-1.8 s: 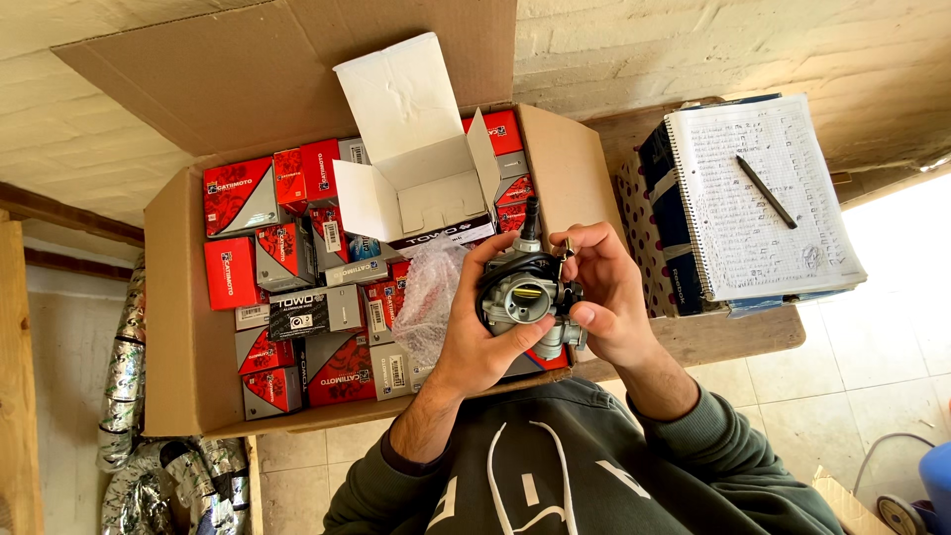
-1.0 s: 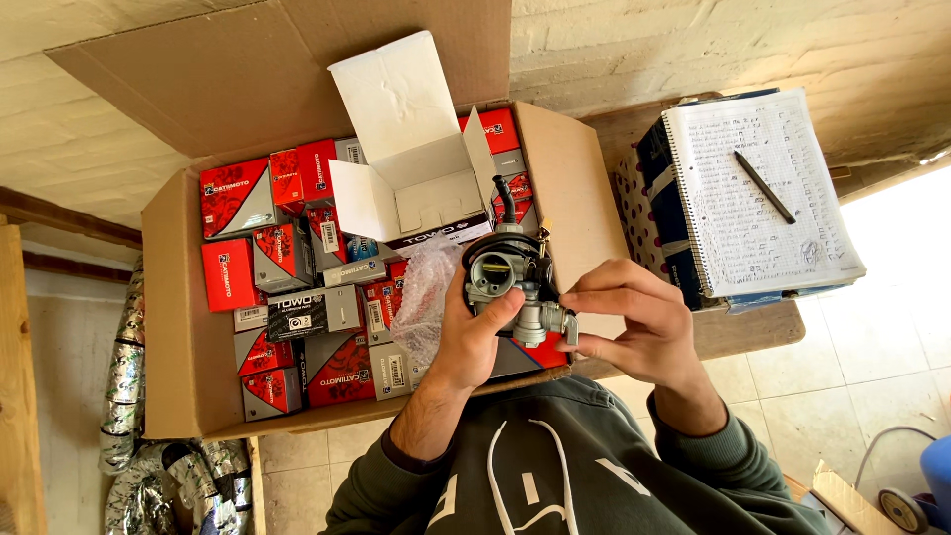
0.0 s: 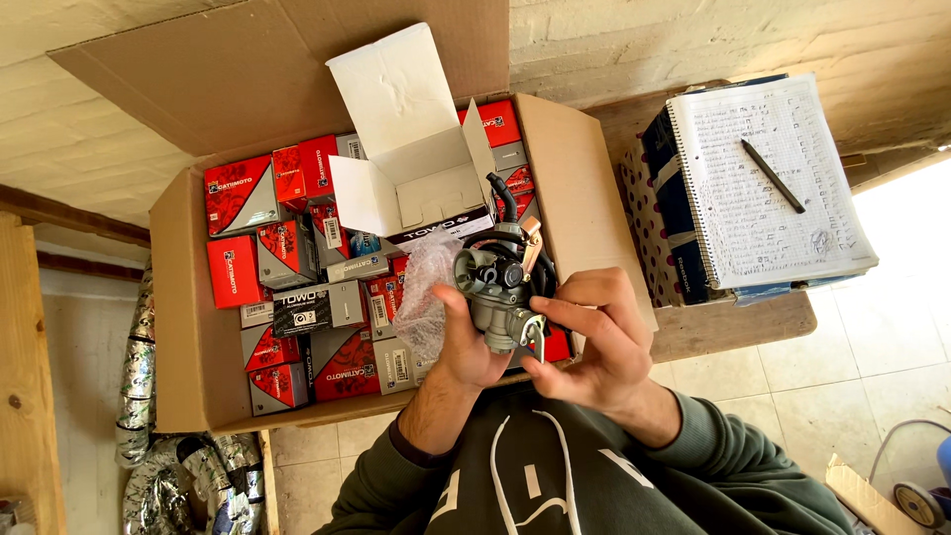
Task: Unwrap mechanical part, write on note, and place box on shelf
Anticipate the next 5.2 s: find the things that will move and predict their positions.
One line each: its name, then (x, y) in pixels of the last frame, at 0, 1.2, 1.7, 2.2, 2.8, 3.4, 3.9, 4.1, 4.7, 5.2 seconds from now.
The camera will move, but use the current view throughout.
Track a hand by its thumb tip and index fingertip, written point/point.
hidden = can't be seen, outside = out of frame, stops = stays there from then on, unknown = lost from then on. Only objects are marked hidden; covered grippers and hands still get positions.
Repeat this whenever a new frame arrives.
metal carburetor with black hoses: (502, 288) (507, 291) (496, 281) (479, 313) (495, 331) (516, 324) (524, 319) (506, 315) (499, 320) (505, 304)
left hand: (443, 284)/(522, 242) (473, 250)/(540, 252) (466, 251)/(516, 238) (505, 368)/(446, 261) (542, 376)/(464, 300) (541, 356)/(500, 310) (548, 338)/(513, 298) (536, 346)/(505, 277) (508, 376)/(501, 275) (535, 348)/(501, 254)
right hand: (516, 369)/(536, 304) (523, 351)/(522, 318) (531, 333)/(527, 297) (552, 289)/(547, 323) (567, 274)/(547, 299) (565, 306)/(565, 267) (554, 294)/(560, 270) (548, 284)/(546, 274) (528, 303)/(534, 280) (565, 279)/(583, 294)

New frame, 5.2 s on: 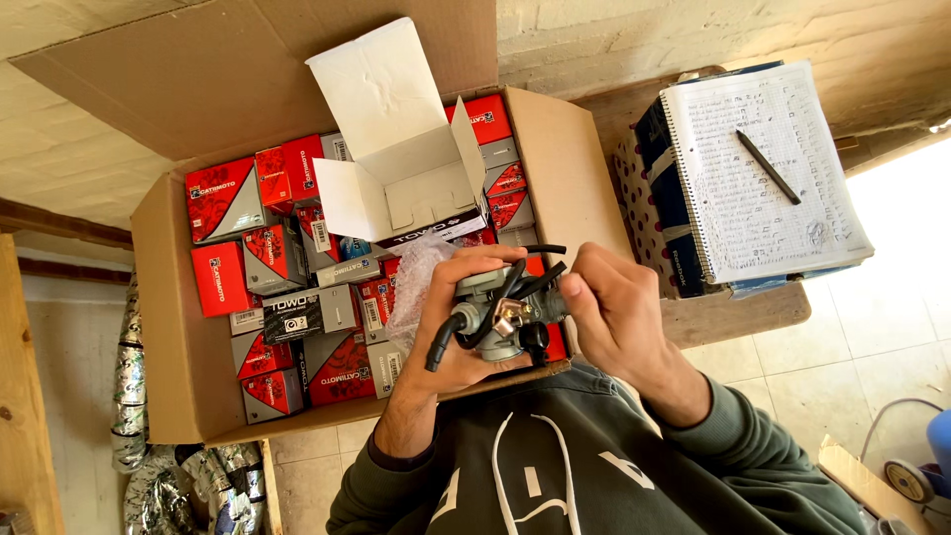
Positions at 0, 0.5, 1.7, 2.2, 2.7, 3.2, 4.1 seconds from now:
metal carburetor with black hoses: (502, 314) (503, 308) (466, 314) (465, 325) (464, 349) (463, 352) (472, 341)
left hand: (534, 360)/(497, 263) (529, 357)/(486, 260) (470, 375)/(453, 254) (480, 381)/(448, 266) (419, 355)/(457, 278) (418, 345)/(462, 292) (425, 304)/(503, 301)
right hand: (563, 286)/(582, 299) (577, 266)/(580, 302) (524, 351)/(544, 329) (530, 351)/(547, 332) (497, 408)/(533, 391) (490, 416)/(531, 405) (502, 418)/(508, 360)

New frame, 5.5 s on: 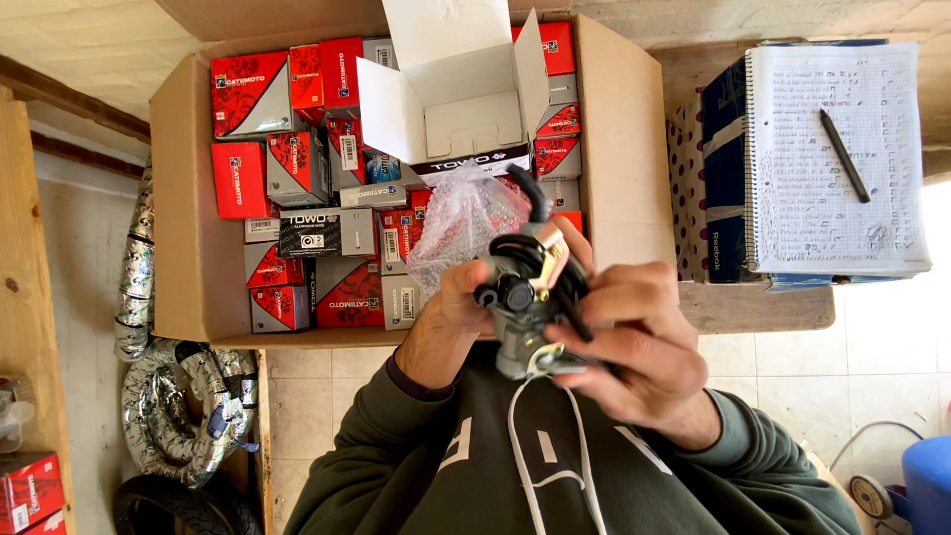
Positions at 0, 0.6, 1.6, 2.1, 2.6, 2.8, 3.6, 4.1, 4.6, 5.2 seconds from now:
metal carburetor with black hoses: (529, 294) (518, 267) (522, 239) (533, 221) (515, 239) (514, 240) (533, 239) (552, 246) stops
left hand: (490, 276)/(550, 285) (489, 309)/(524, 192) (525, 237)/(521, 175) (473, 189)/(557, 214) (458, 189)/(558, 212) (448, 194)/(544, 197) (465, 222)/(528, 193) (556, 281)/(529, 179) (563, 293)/(537, 190) (540, 279)/(543, 202)
right hand: (558, 374)/(558, 334) (567, 323)/(595, 276) (566, 273)/(568, 241) (571, 277)/(603, 241) (597, 255)/(639, 227) (587, 267)/(617, 232) (575, 267)/(584, 262) (589, 263)/(609, 203) (611, 276)/(601, 238) (608, 250)/(602, 180)

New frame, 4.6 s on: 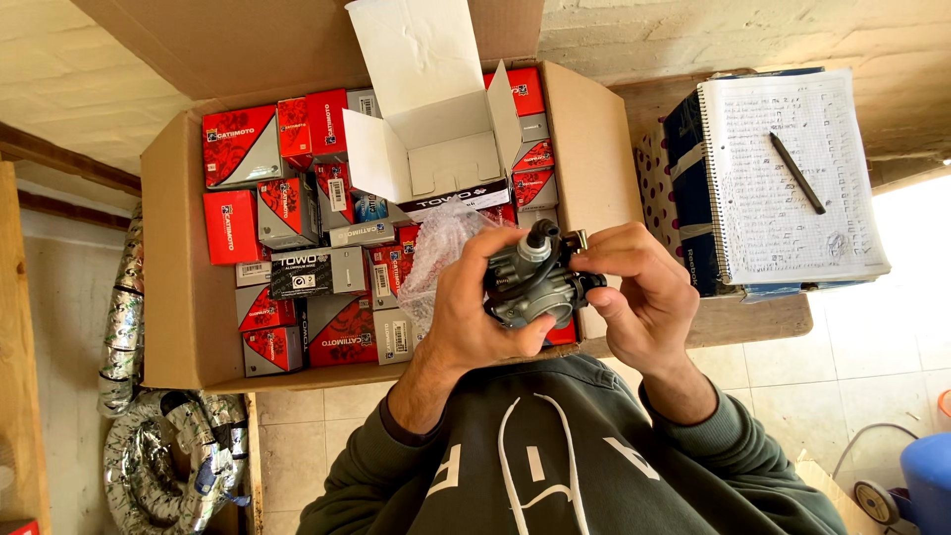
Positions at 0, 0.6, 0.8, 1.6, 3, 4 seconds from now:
metal carburetor with black hoses: (535, 279) (537, 281) (533, 279) (549, 282) (545, 287) (553, 293)
left hand: (548, 317)/(516, 224) (525, 306)/(523, 234) (513, 296)/(522, 230) (536, 291)/(540, 232) (520, 279)/(532, 242) (535, 290)/(543, 247)
right hand: (590, 299)/(578, 264) (585, 275)/(575, 211) (571, 289)/(563, 213) (598, 249)/(579, 222) (580, 240)/(574, 226) (590, 251)/(580, 229)

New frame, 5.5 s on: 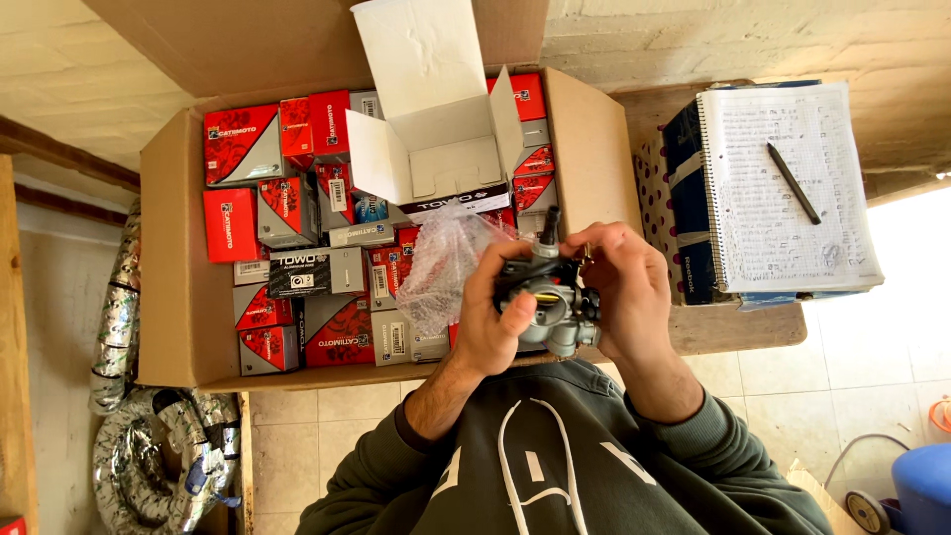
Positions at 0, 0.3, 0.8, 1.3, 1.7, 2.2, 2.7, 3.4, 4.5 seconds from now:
metal carburetor with black hoses: (545, 299) (536, 299) (557, 312) (726, 299) (728, 290) (754, 287) (760, 279) (764, 287) (806, 288)
black pen: (794, 183) (794, 183) (794, 183) (794, 183) (793, 179) (859, 183) (878, 185) (860, 160) (848, 161)
left hand: (528, 297)/(531, 250) (536, 328)/(506, 258) (561, 340)/(545, 266) (709, 272)/(718, 258) (693, 273)/(709, 265) (734, 267)/(717, 255) (752, 257)/(723, 238) (746, 250)/(748, 244) (801, 255)/(765, 236)
right hand: (603, 246)/(569, 238) (535, 358)/(546, 238) (527, 350)/(563, 267) (805, 256)/(799, 230) (799, 195)/(812, 190) (875, 193)/(857, 179) (891, 186)/(868, 181) (841, 155)/(832, 152) (819, 160)/(816, 158)

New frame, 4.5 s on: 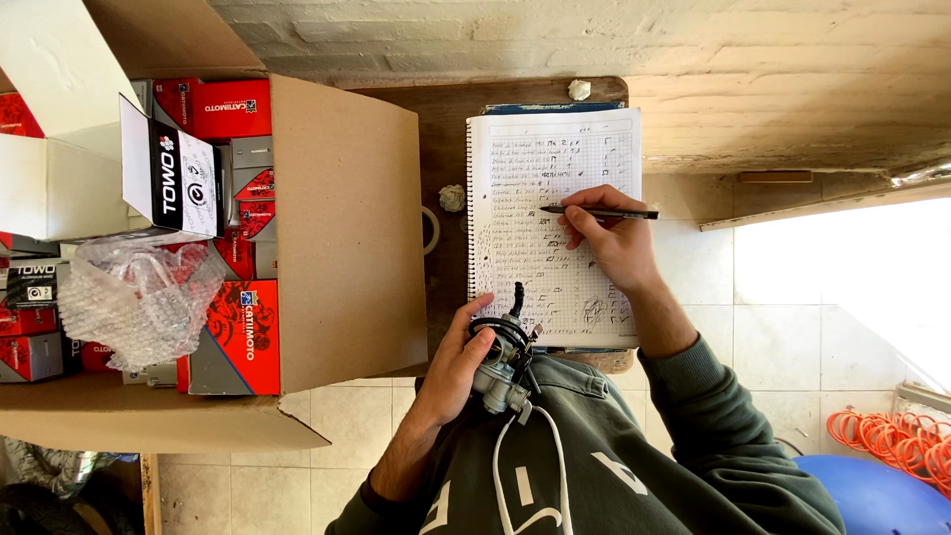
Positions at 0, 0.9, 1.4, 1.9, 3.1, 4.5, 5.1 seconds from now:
metal carburetor with black hoses: (501, 361) (495, 360) (495, 362) (495, 362) (496, 366) (364, 440) (143, 396)
black pen: (599, 213) (592, 214) (593, 213) (591, 213) (593, 216) (500, 233) (263, 280)
left hand: (489, 328)/(492, 292) (483, 330)/(492, 297) (481, 331)/(492, 301) (482, 333)/(493, 302) (483, 334)/(493, 303) (331, 437)/(366, 385) (70, 423)/(113, 333)
right hand: (568, 209)/(568, 205) (548, 217)/(553, 212) (552, 215)/(555, 210) (548, 215)/(553, 211) (549, 217)/(554, 212) (496, 267)/(495, 239) (126, 429)/(188, 326)

